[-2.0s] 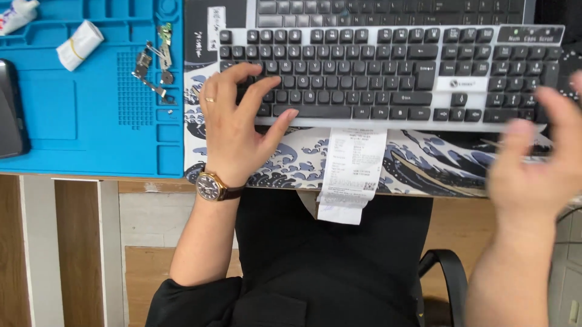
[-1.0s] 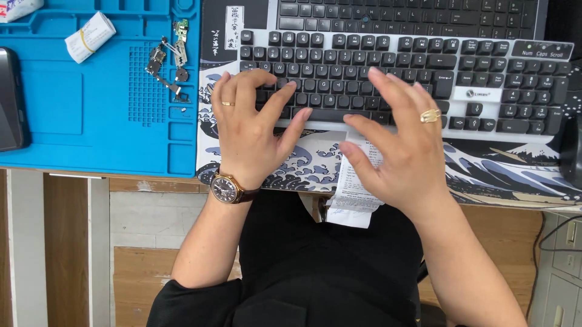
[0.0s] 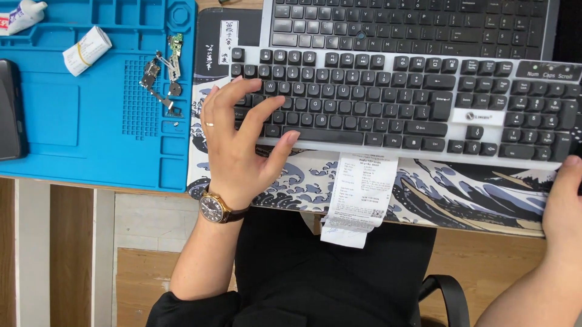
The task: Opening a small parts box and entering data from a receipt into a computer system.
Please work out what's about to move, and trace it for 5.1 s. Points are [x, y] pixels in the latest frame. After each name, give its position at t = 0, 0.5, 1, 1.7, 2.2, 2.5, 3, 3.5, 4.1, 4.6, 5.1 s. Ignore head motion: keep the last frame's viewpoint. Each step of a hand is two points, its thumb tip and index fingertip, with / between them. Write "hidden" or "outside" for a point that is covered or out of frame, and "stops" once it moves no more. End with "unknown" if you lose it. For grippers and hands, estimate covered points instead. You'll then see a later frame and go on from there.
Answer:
left hand: [291, 129]/[280, 102] [300, 122]/[290, 92] [435, 169]/[430, 106] [461, 169]/[442, 87] [456, 162]/[438, 90] [457, 161]/[438, 89] [457, 161]/[437, 91] [454, 158]/[451, 105] [454, 155]/[446, 117] [454, 152]/[447, 114] [372, 148]/[359, 85]

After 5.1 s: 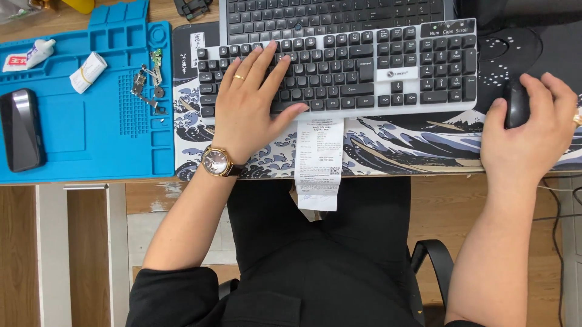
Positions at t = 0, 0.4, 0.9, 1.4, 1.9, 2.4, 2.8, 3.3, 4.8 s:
black computer mouse: [516, 104] [513, 104] [511, 103] [519, 102] [523, 99] [523, 96] [525, 94] [522, 96] [514, 102]
left hand: [306, 104]/[288, 56] [303, 101]/[284, 66] [309, 95]/[287, 57] [307, 95]/[286, 54] [307, 87]/[285, 49] [305, 85]/[286, 46] [310, 93]/[293, 52] [309, 93]/[292, 55] [306, 96]/[287, 59]
right hand: [503, 102]/[522, 79] [501, 103]/[519, 81] [498, 102]/[518, 78] [501, 98]/[525, 74] [504, 107]/[535, 72] [507, 96]/[532, 71] [510, 95]/[537, 69] [508, 96]/[533, 71] [504, 105]/[520, 81]

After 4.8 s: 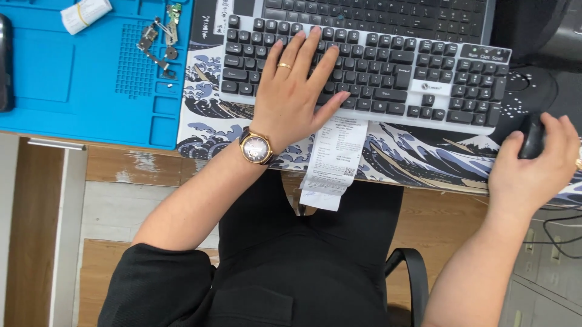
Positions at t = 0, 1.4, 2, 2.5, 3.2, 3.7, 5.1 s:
black computer mouse: [532, 136] [542, 134] [545, 136] [536, 138] stops
left hand: [348, 92]/[336, 49] [358, 99]/[345, 44] [358, 98]/[342, 50] [362, 120]/[340, 44] [361, 112]/[339, 44] stops
right hand: [522, 136]/[544, 118] [531, 131]/[559, 115] [535, 133]/[561, 116] [525, 136]/[550, 119] [527, 135]/[550, 119] [525, 135]/[549, 117] [523, 132]/[547, 115]

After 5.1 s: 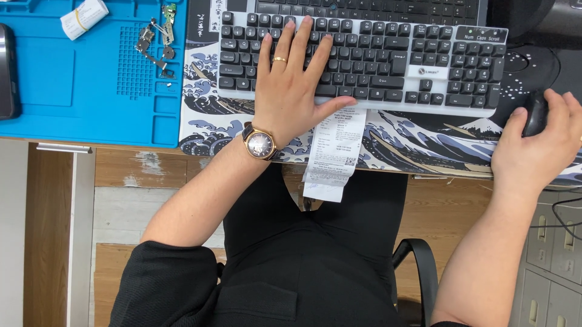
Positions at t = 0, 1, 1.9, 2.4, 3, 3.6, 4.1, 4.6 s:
left hand: [357, 102]/[329, 36] [360, 106]/[331, 37] [337, 173]/[329, 139] [344, 175]/[335, 124] [326, 169]/[329, 127] [297, 82]/[277, 34] [303, 72]/[278, 35] [301, 73]/[280, 40]

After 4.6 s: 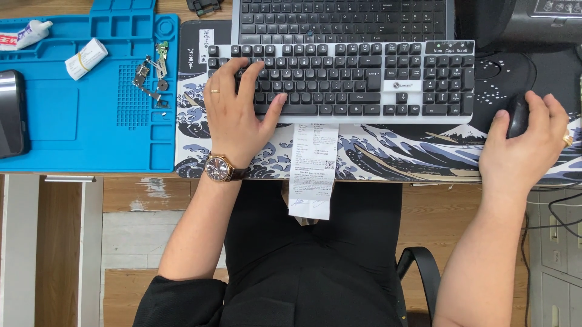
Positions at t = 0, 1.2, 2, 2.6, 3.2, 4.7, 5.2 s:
black computer mouse: [517, 116] [516, 116] [515, 116] [505, 121] [504, 123] [521, 115] [516, 115]
left hand: [281, 93]/[261, 65] [279, 92]/[261, 68] [279, 92]/[260, 69] [274, 92]/[258, 71] [274, 91]/[254, 61] [326, 103]/[302, 46] [318, 97]/[299, 58]
right hand: [505, 113]/[528, 94] [502, 114]/[526, 94] [501, 115]/[527, 94] [495, 121]/[509, 102] [494, 122]/[508, 104] [509, 113]/[531, 94] [505, 113]/[523, 93]

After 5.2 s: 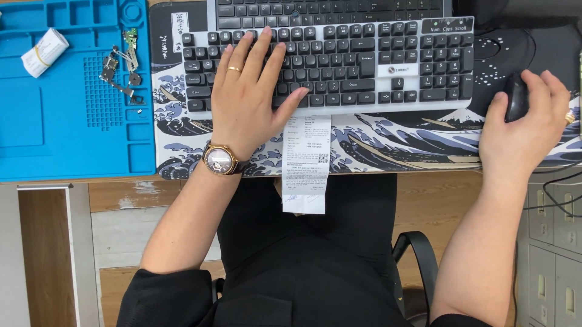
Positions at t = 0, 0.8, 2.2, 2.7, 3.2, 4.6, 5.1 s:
right hand: [505, 96]/[523, 74] [502, 98]/[521, 77] [501, 101]/[534, 89] [501, 100]/[521, 80] [500, 100]/[521, 80] [502, 103]/[529, 82] [503, 100]/[537, 76]

